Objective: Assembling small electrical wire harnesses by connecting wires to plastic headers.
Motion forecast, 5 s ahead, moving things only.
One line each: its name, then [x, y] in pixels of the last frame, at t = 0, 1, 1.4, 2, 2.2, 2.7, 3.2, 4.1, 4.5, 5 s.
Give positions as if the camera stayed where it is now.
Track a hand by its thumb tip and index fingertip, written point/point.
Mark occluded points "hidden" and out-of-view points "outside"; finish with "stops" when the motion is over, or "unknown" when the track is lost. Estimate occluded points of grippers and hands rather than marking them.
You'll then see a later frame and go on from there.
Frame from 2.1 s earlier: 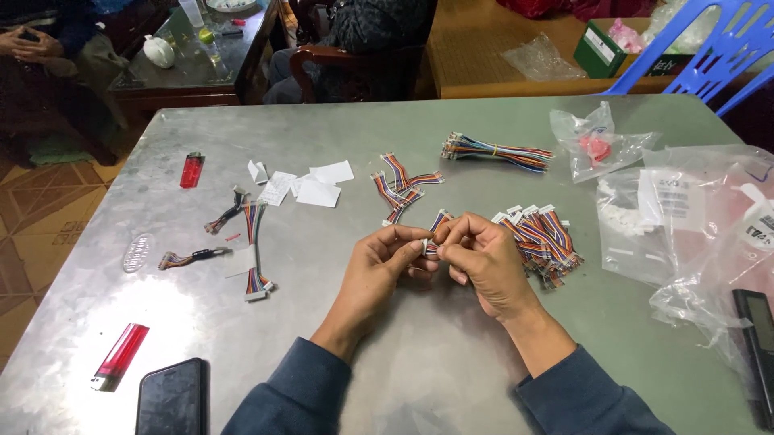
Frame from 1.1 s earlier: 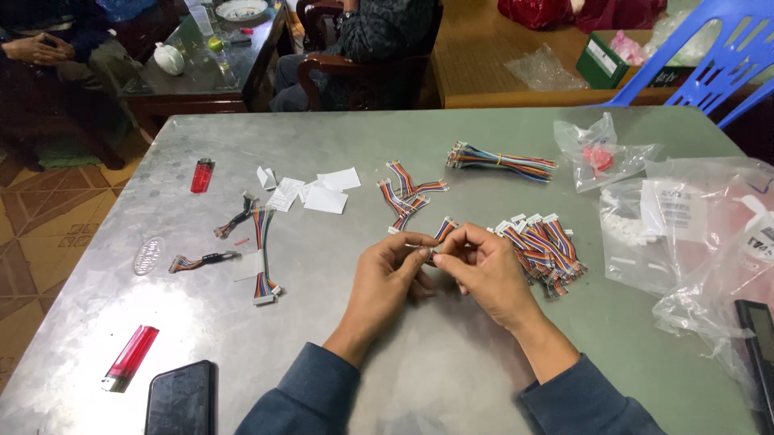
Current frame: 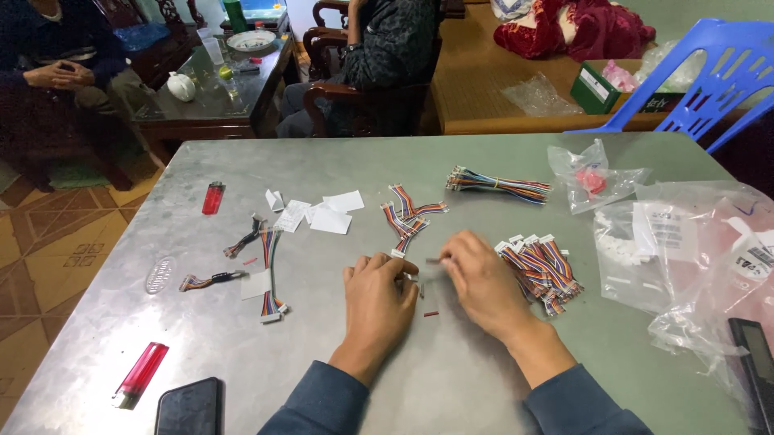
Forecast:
multicolored wire harness: [433, 261] [448, 251] [451, 256] [477, 261] [476, 254] [463, 258] [453, 260] [453, 261] [461, 257] [459, 259]
left hand: [407, 286]/[414, 279] [431, 269]/[429, 272] [425, 265]/[424, 271] [431, 296]/[416, 285] [428, 293]/[422, 287] [430, 277]/[425, 273] [430, 270]/[429, 262] [427, 265]/[428, 259] [431, 269]/[434, 261] [424, 263]/[431, 254]
right hand: [445, 259]/[440, 261] [464, 240]/[444, 249] [437, 258]/[442, 270] [450, 253]/[453, 253] [449, 260]/[452, 260] [439, 268]/[446, 264] [431, 273]/[438, 271] stops

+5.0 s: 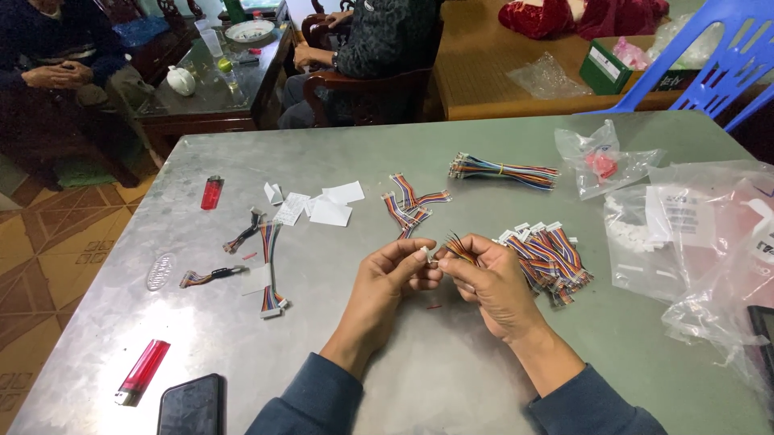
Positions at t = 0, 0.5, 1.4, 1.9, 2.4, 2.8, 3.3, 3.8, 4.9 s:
left hand: [425, 254]/[433, 245] [423, 258]/[430, 245] [430, 261]/[434, 243] [430, 264]/[435, 243] [429, 255]/[432, 249] [431, 266]/[433, 244] stops

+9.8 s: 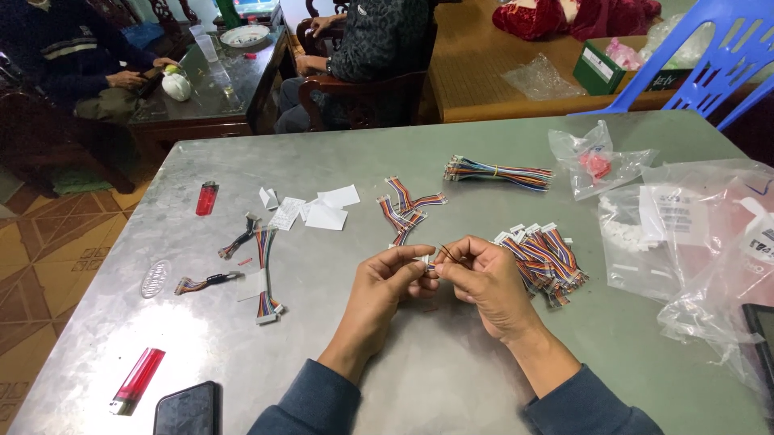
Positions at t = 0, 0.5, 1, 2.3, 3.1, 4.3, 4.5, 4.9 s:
multicolored wire harness: [443, 257] [437, 259] [438, 263] [436, 268] [431, 266] [439, 310] stops
multicolored wire harness: [406, 227] [406, 227] [406, 227] [406, 227] [406, 227] [415, 263] [400, 275] [396, 256]
multicolored wire harness: [400, 192] [400, 192] [400, 192] [400, 192] [400, 192] [392, 205] [385, 235] [388, 236]
multicolored wire harness: [389, 214] [389, 214] [389, 214] [389, 214] [389, 214] [396, 232] [393, 262] [399, 262]
left hand: [423, 266]/[431, 251] [424, 265]/[432, 251] [424, 265]/[432, 254] [425, 266]/[433, 254] [424, 265]/[433, 254] [377, 255]/[382, 240] [375, 266]/[375, 230] [380, 265]/[387, 248]
right hand: [433, 269]/[444, 267] [436, 265]/[446, 264] [435, 266]/[449, 266] [438, 270]/[448, 269] [429, 273]/[438, 268] [406, 241]/[396, 220] [407, 273]/[393, 254] [417, 265]/[403, 241]

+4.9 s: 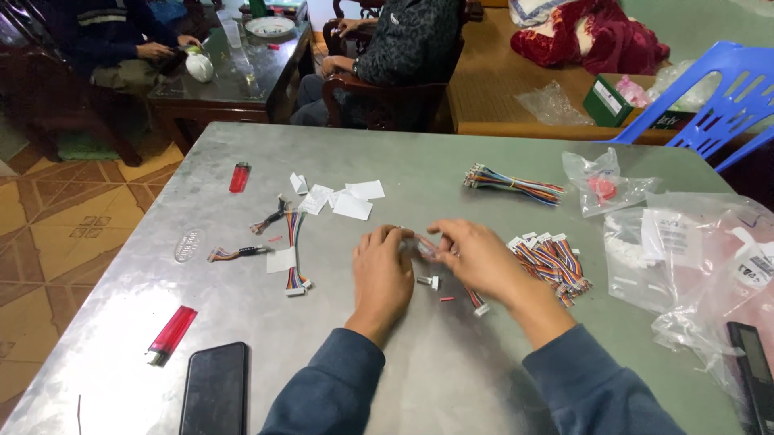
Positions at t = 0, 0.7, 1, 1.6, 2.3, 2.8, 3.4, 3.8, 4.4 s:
multicolored wire harness: [426, 247] [444, 253] [442, 257] [462, 254] [468, 240] [461, 234] [491, 231] [487, 240] [479, 237]
multicolored wire harness: [423, 254] [432, 255] [449, 273] stops
left hand: [404, 256]/[411, 241] [408, 252]/[406, 249] [407, 256]/[407, 246] [440, 258]/[443, 258] [435, 250]/[437, 246] [443, 255]/[440, 261] [439, 246]/[443, 245] [434, 269]/[437, 261] [443, 249]/[443, 238]
right hand: [441, 259]/[429, 235] [471, 270]/[473, 257] [475, 264]/[474, 257] [467, 245]/[472, 241] [467, 251]/[469, 244] [452, 249]/[454, 253] [479, 233]/[476, 233] [472, 247]/[473, 249] [463, 244]/[465, 247]

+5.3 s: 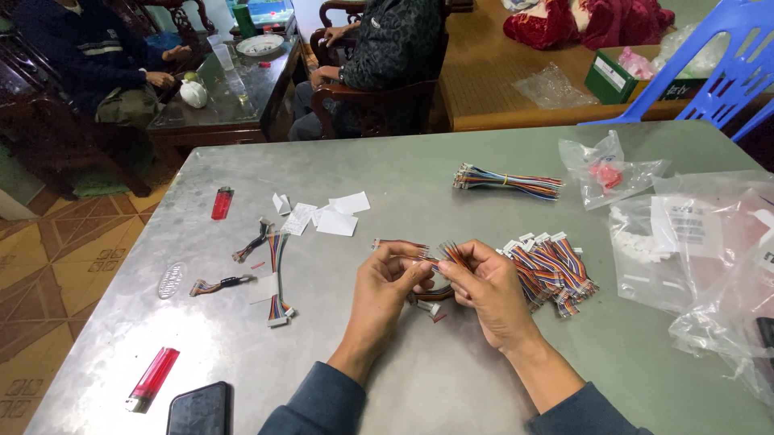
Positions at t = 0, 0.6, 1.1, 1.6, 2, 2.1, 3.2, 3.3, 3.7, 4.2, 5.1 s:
left hand: [430, 264]/[420, 254] [422, 261]/[426, 246] [427, 264]/[430, 253] [429, 262]/[431, 256] [431, 270]/[433, 251] [431, 271]/[435, 250] [430, 270]/[436, 252] [431, 269]/[435, 254] [433, 264]/[435, 259] [431, 273]/[434, 251] [432, 265]/[434, 258]

